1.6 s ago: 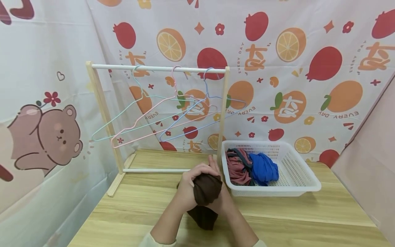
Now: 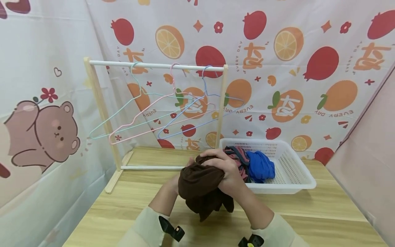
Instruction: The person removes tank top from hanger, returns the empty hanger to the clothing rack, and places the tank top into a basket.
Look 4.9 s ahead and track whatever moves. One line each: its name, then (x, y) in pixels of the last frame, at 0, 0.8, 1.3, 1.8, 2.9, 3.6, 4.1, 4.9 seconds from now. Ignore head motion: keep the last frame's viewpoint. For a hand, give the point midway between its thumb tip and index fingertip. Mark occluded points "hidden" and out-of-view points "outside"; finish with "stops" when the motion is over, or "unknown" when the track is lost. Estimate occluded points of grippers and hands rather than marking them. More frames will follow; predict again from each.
brown tank top: (203, 187) (218, 177) (217, 160) (231, 169) (277, 150) (279, 158) (275, 159) (274, 158)
right hand: (192, 169) (203, 146) (218, 148) (226, 164) (268, 145) (270, 152) (270, 156) (263, 172)

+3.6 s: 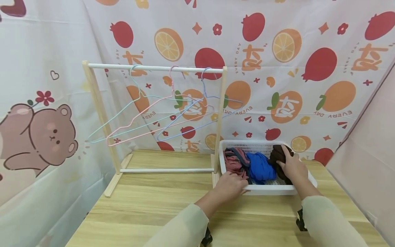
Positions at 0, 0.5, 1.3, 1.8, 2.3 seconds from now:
right hand: (270, 154) (270, 157) (264, 174) (261, 175) (260, 174)

